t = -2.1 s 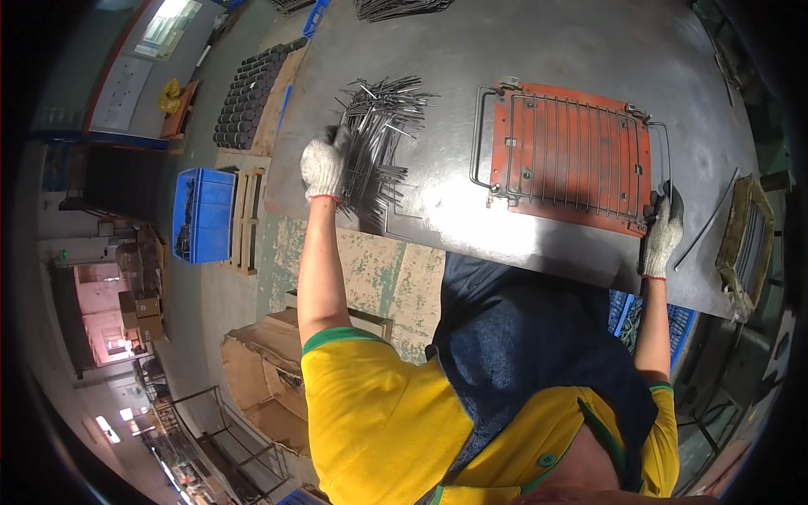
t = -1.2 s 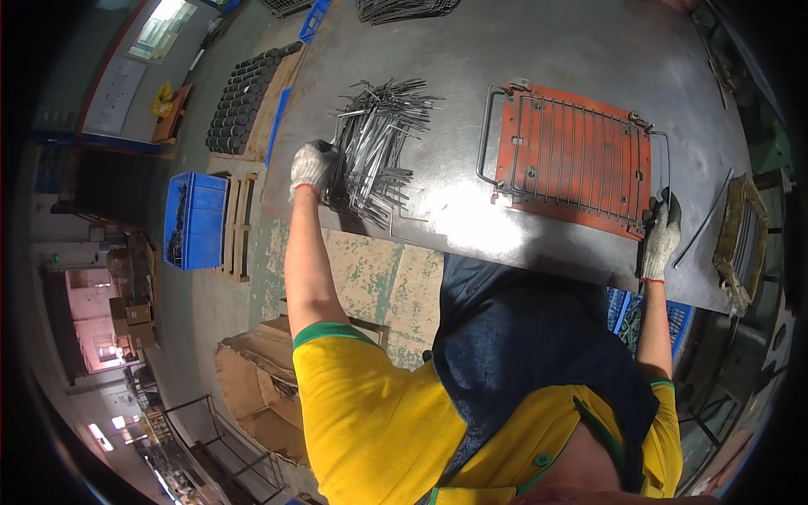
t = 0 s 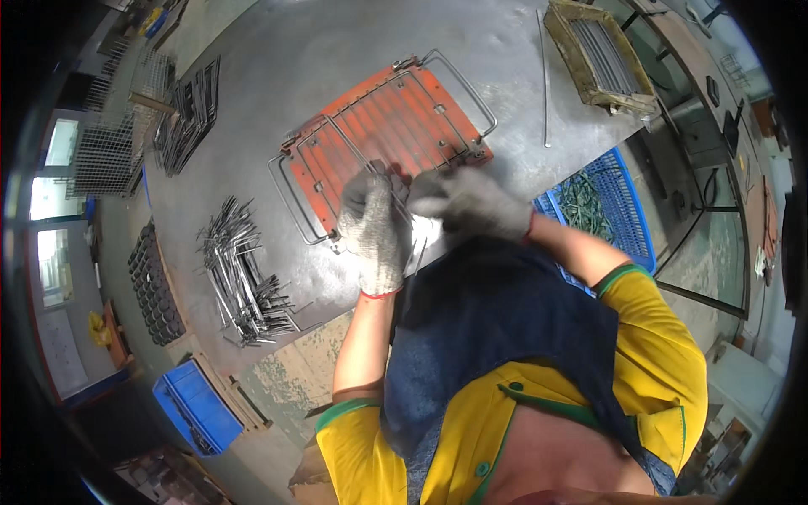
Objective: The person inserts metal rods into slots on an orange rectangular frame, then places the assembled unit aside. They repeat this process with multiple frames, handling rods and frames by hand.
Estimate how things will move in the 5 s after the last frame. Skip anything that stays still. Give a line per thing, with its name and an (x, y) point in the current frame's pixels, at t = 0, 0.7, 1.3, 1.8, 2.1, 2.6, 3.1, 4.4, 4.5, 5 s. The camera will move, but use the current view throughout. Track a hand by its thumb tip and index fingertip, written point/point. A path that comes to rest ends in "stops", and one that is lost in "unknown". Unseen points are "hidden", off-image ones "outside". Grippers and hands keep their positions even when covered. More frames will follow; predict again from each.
metal rod with bent ends: (371, 168) (417, 96) (429, 114) (444, 112) (434, 109) (434, 109) (434, 109) (434, 109) (434, 109) hidden
metal rod with bent ends: (367, 164) (372, 122) (380, 125) (377, 137) (382, 91) (352, 177) (337, 179) (318, 191) stops
left hand: (376, 178)/(382, 171) (388, 117)/(383, 127) (413, 99)/(398, 91) (428, 102)/(407, 95) (392, 81)/(392, 93) (337, 158)/(370, 138) (337, 161)/(358, 171) (335, 183)/(324, 164) (335, 182)/(325, 164) (415, 142)/(409, 125)
right hand: (431, 209)/(420, 205) (441, 151)/(440, 152) (432, 147)/(429, 148) (481, 144)/(471, 125) (475, 159)/(466, 143) (423, 254)/(404, 242) (373, 211)/(373, 208) (356, 239)/(352, 230) (359, 238)/(349, 229) (422, 82)/(415, 75)

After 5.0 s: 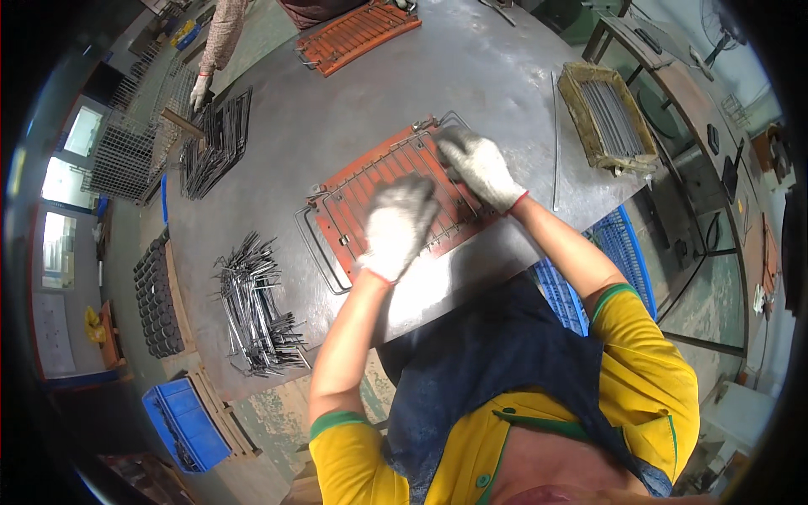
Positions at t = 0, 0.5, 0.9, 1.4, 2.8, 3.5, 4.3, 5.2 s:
left hand: (435, 203)/(430, 186) (453, 187)/(450, 170) stops
right hand: (444, 147)/(438, 138) (458, 141)/(454, 137) (467, 130)/(460, 130) (434, 119)/(430, 118) (481, 171)/(485, 140) (488, 164)/(490, 142) (487, 180)/(487, 151) (497, 170)/(489, 153)

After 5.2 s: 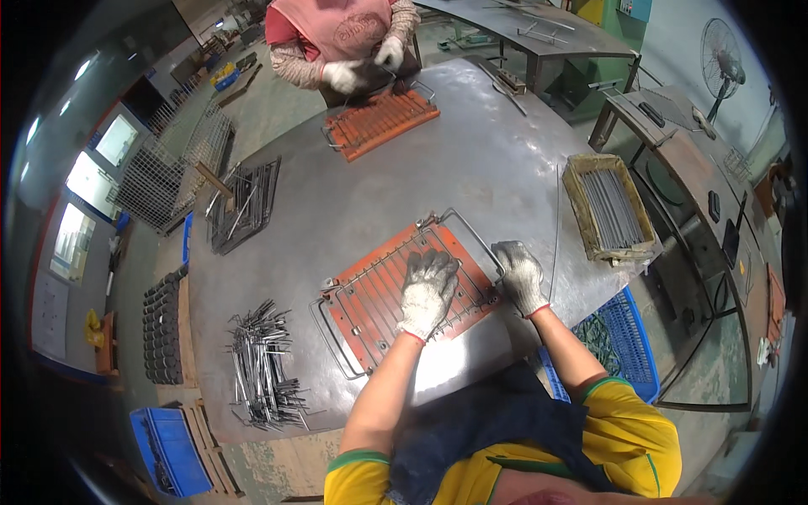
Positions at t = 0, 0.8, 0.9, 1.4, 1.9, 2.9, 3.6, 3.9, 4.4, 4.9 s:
red-orange rectangular frame with wire handles: (408, 290) (408, 290) (408, 290) (408, 290) (408, 290) (408, 290) (409, 294) (410, 295) (408, 296) (442, 258)
left hand: (454, 279)/(456, 262) (454, 279)/(456, 262) (454, 280)/(456, 262) (453, 279)/(455, 262) (454, 279)/(456, 262) (381, 300)/(371, 282) (338, 342)/(341, 349) (337, 342)/(340, 347) (341, 345)/(352, 350) (412, 321)/(422, 320)
right hand: (502, 264)/(495, 248) (496, 274)/(495, 248) (494, 276)/(495, 249) (495, 275)/(494, 249) (499, 272)/(495, 247) (508, 258)/(504, 252) (513, 297)/(509, 276) (516, 295)/(513, 280) (521, 311)/(517, 302) (518, 313)/(517, 304)

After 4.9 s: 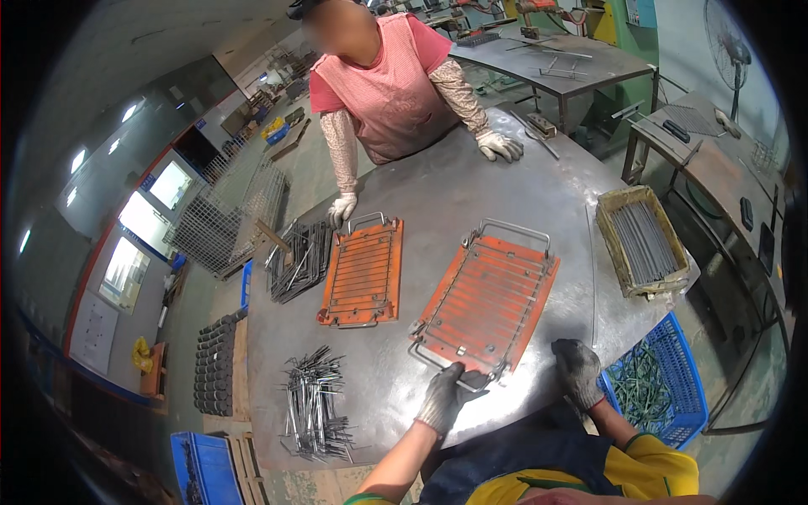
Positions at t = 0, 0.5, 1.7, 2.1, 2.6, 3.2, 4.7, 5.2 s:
red-orange rectangular frame with wire handles: (487, 307) (500, 243) stops
left hand: (458, 365)/(468, 364) (502, 303)/(500, 294) (422, 356)/(417, 347) (422, 356)/(417, 348) (422, 356)/(416, 347) (424, 354)/(414, 341) (431, 421)/(417, 409) (430, 424)/(414, 412)
right hand: (558, 355)/(557, 347) (561, 351)/(558, 345) (564, 354)/(559, 345) (565, 357)/(559, 345) (565, 357)/(559, 345) (572, 345)/(569, 337) (439, 398)/(435, 393) (441, 400)/(436, 396)

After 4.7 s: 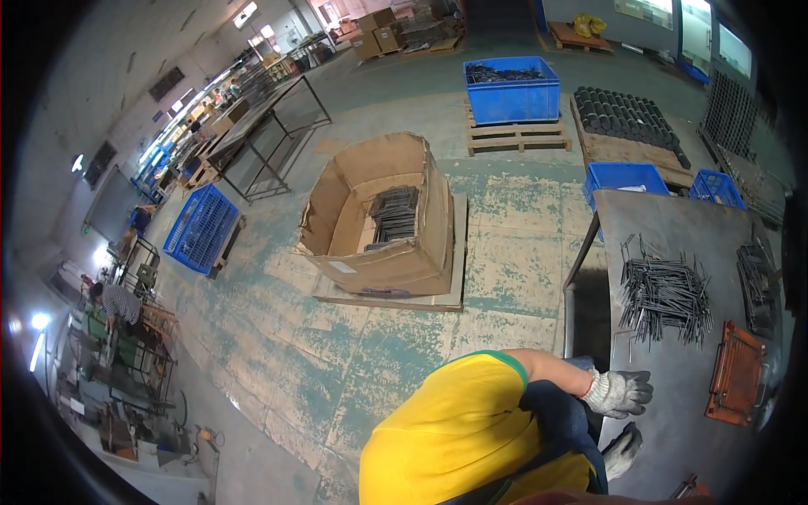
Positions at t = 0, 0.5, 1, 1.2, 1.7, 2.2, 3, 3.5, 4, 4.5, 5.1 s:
bright orange rectangular frame with wire handles: (737, 374) (737, 374) (737, 374) (737, 374) (737, 374) (737, 374) (688, 436) (653, 442) stops
left hand: (619, 420)/(636, 412) (618, 420)/(638, 412) (428, 141)/(405, 127) (306, 108)/(274, 118) (612, 296)/(620, 277) (704, 381)/(697, 393) (685, 392)/(681, 400) (666, 380)/(662, 392) (679, 378)/(674, 389) (685, 381)/(680, 391) (683, 379)/(679, 383)
right hand: (633, 432)/(635, 425) (631, 434)/(633, 427) (631, 434)/(634, 426) (633, 433)/(635, 426) (624, 435)/(630, 427) outside outside unknown

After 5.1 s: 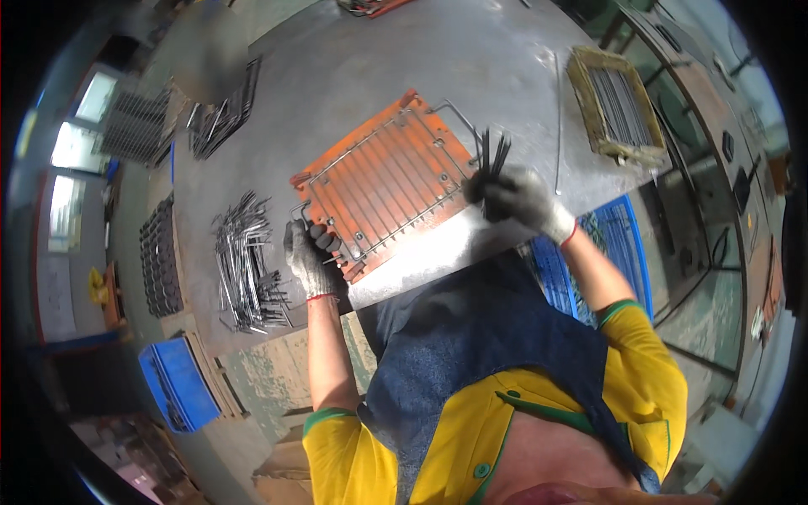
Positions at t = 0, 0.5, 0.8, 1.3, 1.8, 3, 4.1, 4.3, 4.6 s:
bundle of straight metal rods: (489, 167) (442, 235) (445, 247) (444, 230) (444, 229) (441, 230) (472, 247) (455, 229) (415, 200)
left hand: (298, 224)/(305, 225) (456, 243)/(453, 218) (457, 251)/(457, 230) (459, 244)/(451, 225) (459, 235)/(456, 221) (446, 239)/(440, 214) (473, 257)/(485, 236) (460, 237)/(464, 213) (409, 178)/(425, 177)
right hand: (484, 187)/(473, 184) (457, 249)/(444, 228) (465, 258)/(453, 243) (512, 221)/(494, 188) unknown

